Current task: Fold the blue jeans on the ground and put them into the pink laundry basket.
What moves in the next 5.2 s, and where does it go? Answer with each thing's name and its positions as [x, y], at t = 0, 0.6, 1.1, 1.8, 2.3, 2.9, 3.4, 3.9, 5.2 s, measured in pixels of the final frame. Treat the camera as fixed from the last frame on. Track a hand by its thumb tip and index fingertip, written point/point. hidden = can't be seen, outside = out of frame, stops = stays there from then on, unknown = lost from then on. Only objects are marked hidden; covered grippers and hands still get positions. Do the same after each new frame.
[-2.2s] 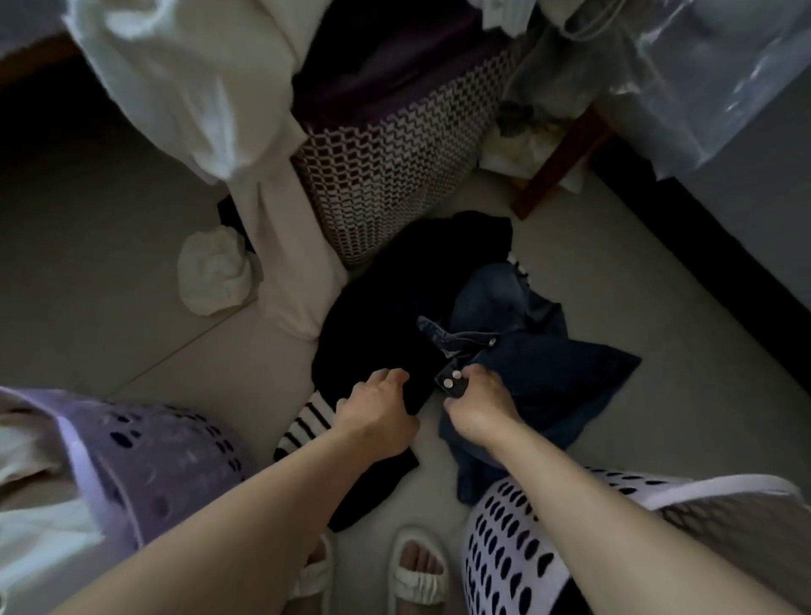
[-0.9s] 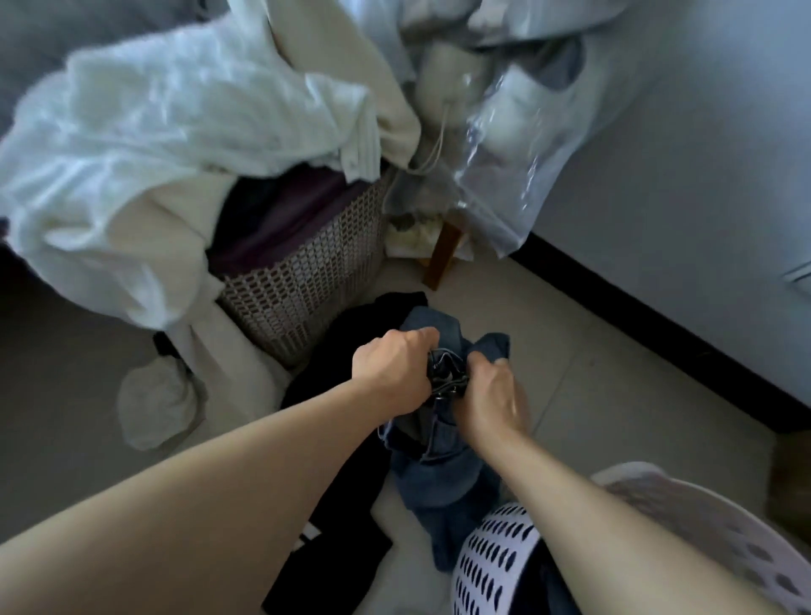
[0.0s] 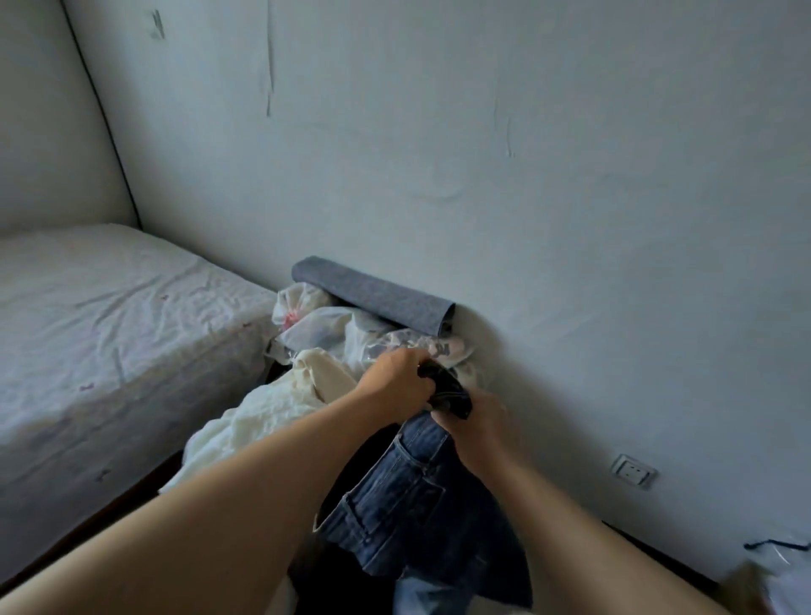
blue jeans: [424, 507] [521, 533] [580, 522] [729, 545] hidden hidden outside outside outside
left hand: [422, 379]/[428, 376] [529, 368]/[474, 266] [405, 361]/[393, 354] [637, 77]/[623, 98] unknown
right hand: [432, 405]/[442, 419] [533, 254]/[553, 269] [743, 87]/[756, 113] outside/[810, 141] unknown

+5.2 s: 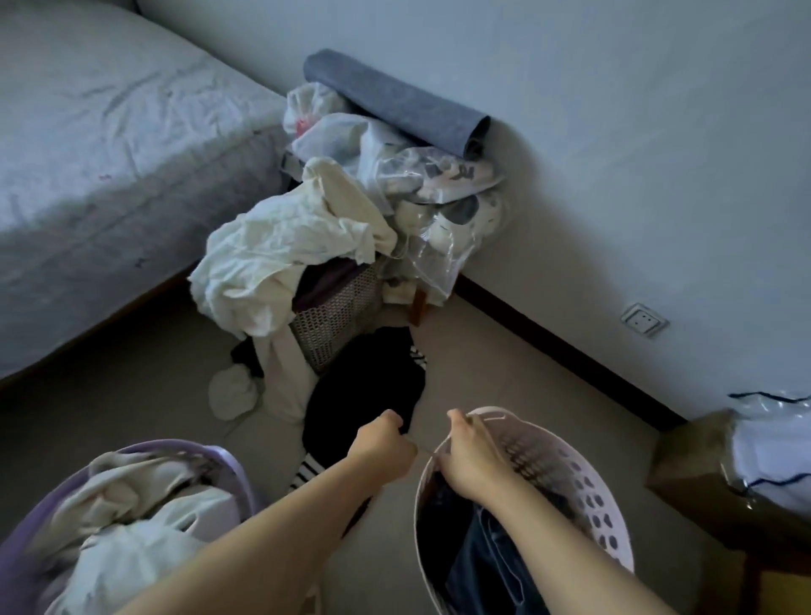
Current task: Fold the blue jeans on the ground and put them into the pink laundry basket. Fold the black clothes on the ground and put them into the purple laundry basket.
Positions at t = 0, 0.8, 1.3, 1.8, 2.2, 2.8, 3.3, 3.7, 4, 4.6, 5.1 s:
black garment with white stripes: [361, 393] [361, 393] [361, 393] [356, 401] [348, 391] [336, 361] [326, 317] [313, 278] [303, 260] [403, 249] [243, 231]
left hand: [409, 441]/[398, 415] [339, 422]/[331, 404] [350, 437]/[347, 417] [335, 407]/[335, 406] [328, 387]/[331, 392] [314, 330]/[318, 330] [304, 253]/[309, 261] [294, 176]/[284, 176] [312, 130]/[293, 159] [316, 110]/[333, 108] outside
right hand: [441, 447]/[449, 416] [357, 429]/[364, 408] [364, 436]/[368, 407] [368, 432]/[375, 401] [352, 404]/[361, 375] [357, 321]/[352, 326] [323, 232]/[336, 235] [310, 139]/[318, 136] [313, 63]/[325, 56] outside outside

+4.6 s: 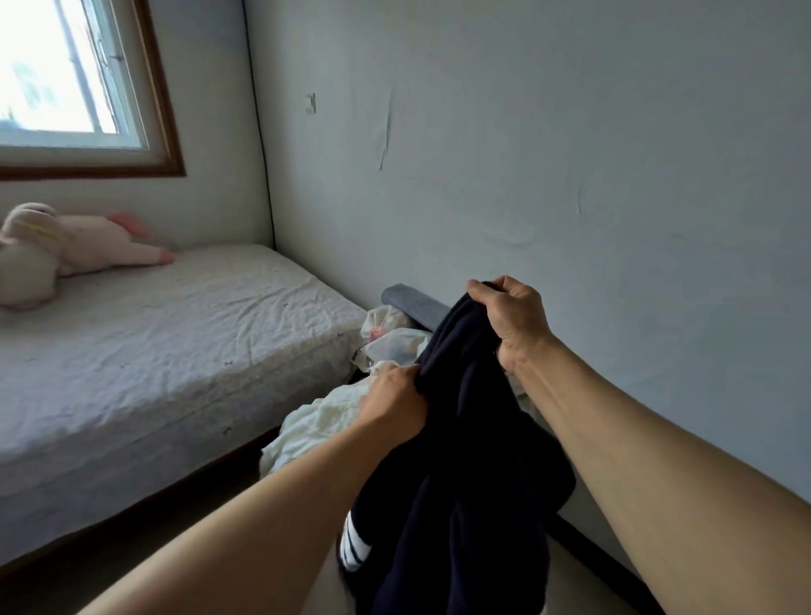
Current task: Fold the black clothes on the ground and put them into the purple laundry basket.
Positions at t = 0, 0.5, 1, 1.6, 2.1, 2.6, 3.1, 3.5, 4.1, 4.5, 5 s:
black garment with white stripes: [456, 476] [380, 471] [129, 574] outside outside outside outside outside outside outside outside
left hand: [414, 392]/[421, 386] [342, 296]/[360, 293] [108, 306]/[154, 299] outside outside/[6, 505] outside outside outside outside outside outside
right hand: [463, 284]/[478, 296] [410, 347]/[417, 321] [182, 420]/[203, 397] outside [54, 600]/[53, 571] outside outside outside outside outside outside

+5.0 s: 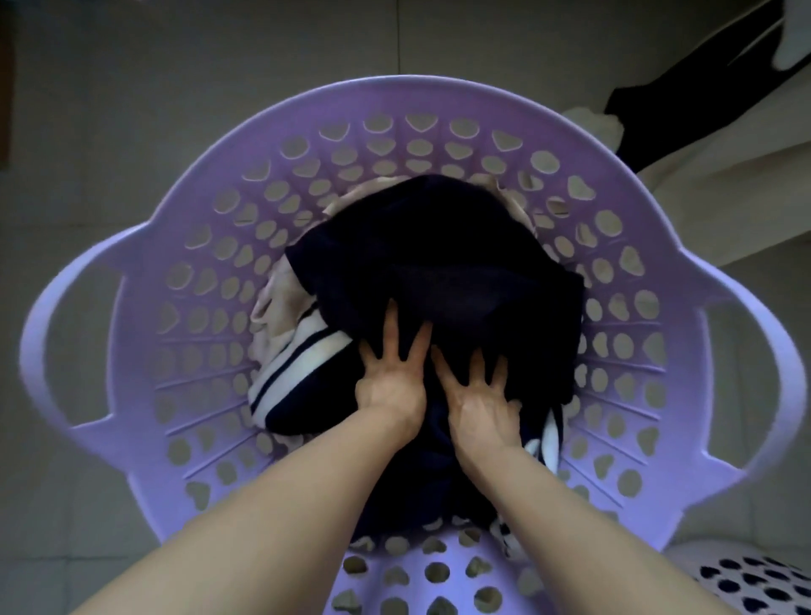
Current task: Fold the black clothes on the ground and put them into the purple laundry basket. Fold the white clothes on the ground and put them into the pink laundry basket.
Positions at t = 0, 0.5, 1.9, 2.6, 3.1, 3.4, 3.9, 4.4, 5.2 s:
black garment with white stripes: [424, 342] [433, 357] [433, 357] hidden hidden hidden hidden hidden hidden
left hand: [406, 382]/[425, 311] [437, 446]/[431, 340] unknown
right hand: [453, 398]/[435, 339] [501, 473]/[474, 366] unknown

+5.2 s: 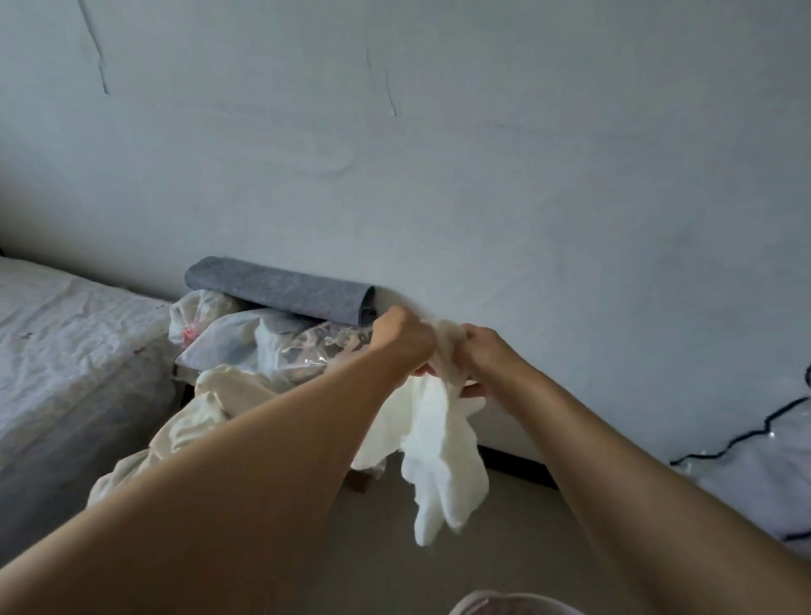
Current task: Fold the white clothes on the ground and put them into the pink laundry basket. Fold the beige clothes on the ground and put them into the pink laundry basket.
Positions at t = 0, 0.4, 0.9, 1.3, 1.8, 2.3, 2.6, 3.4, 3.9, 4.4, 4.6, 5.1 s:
white garment: [431, 437] [512, 519] outside outside outside hidden hidden hidden hidden hidden hidden hidden
beige drawstring pants: [190, 418] [190, 418] [190, 418] [190, 418] [190, 418] [190, 418] [190, 418] [165, 458] [119, 450] [108, 383] [97, 360] [60, 313]
left hand: [414, 335]/[428, 344] [584, 427]/[586, 421] outside/[616, 604] outside [362, 567]/[363, 566] [156, 539]/[160, 535] [132, 551]/[136, 532] [134, 553]/[136, 525] [73, 435]/[72, 432] outside outside outside
right hand: [445, 343]/[431, 345] [583, 445]/[595, 443] outside outside [383, 573]/[397, 557] [197, 528]/[220, 503] [169, 525]/[181, 486] [163, 487]/[160, 490] [125, 357]/[119, 358] [126, 239]/[124, 248] [106, 206]/[111, 210] outside

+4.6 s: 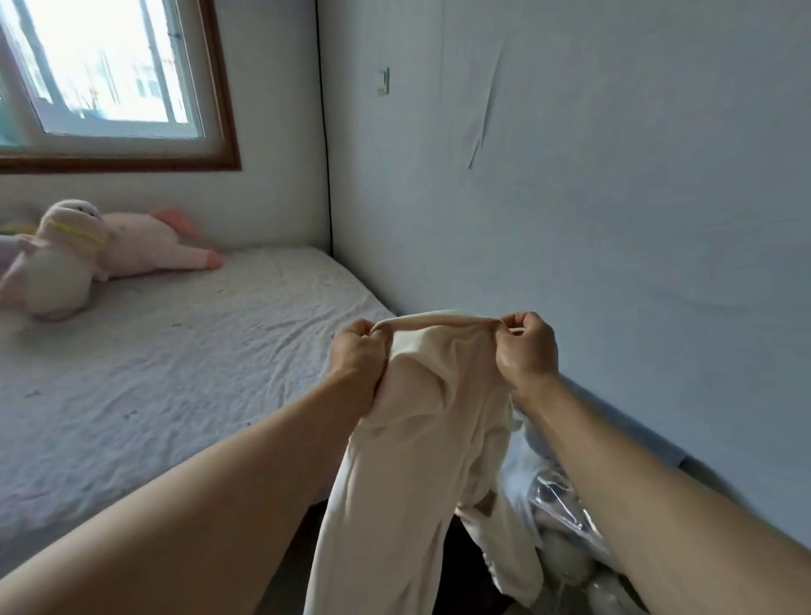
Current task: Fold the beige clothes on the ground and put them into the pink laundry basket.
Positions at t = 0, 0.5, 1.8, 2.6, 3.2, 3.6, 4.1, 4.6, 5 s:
beige drawstring pants: [418, 457] [448, 444] outside hidden hidden hidden hidden hidden hidden
left hand: [388, 325]/[392, 336] [431, 221]/[434, 244] unknown
right hand: [504, 320]/[501, 321] [518, 300]/[515, 301] unknown

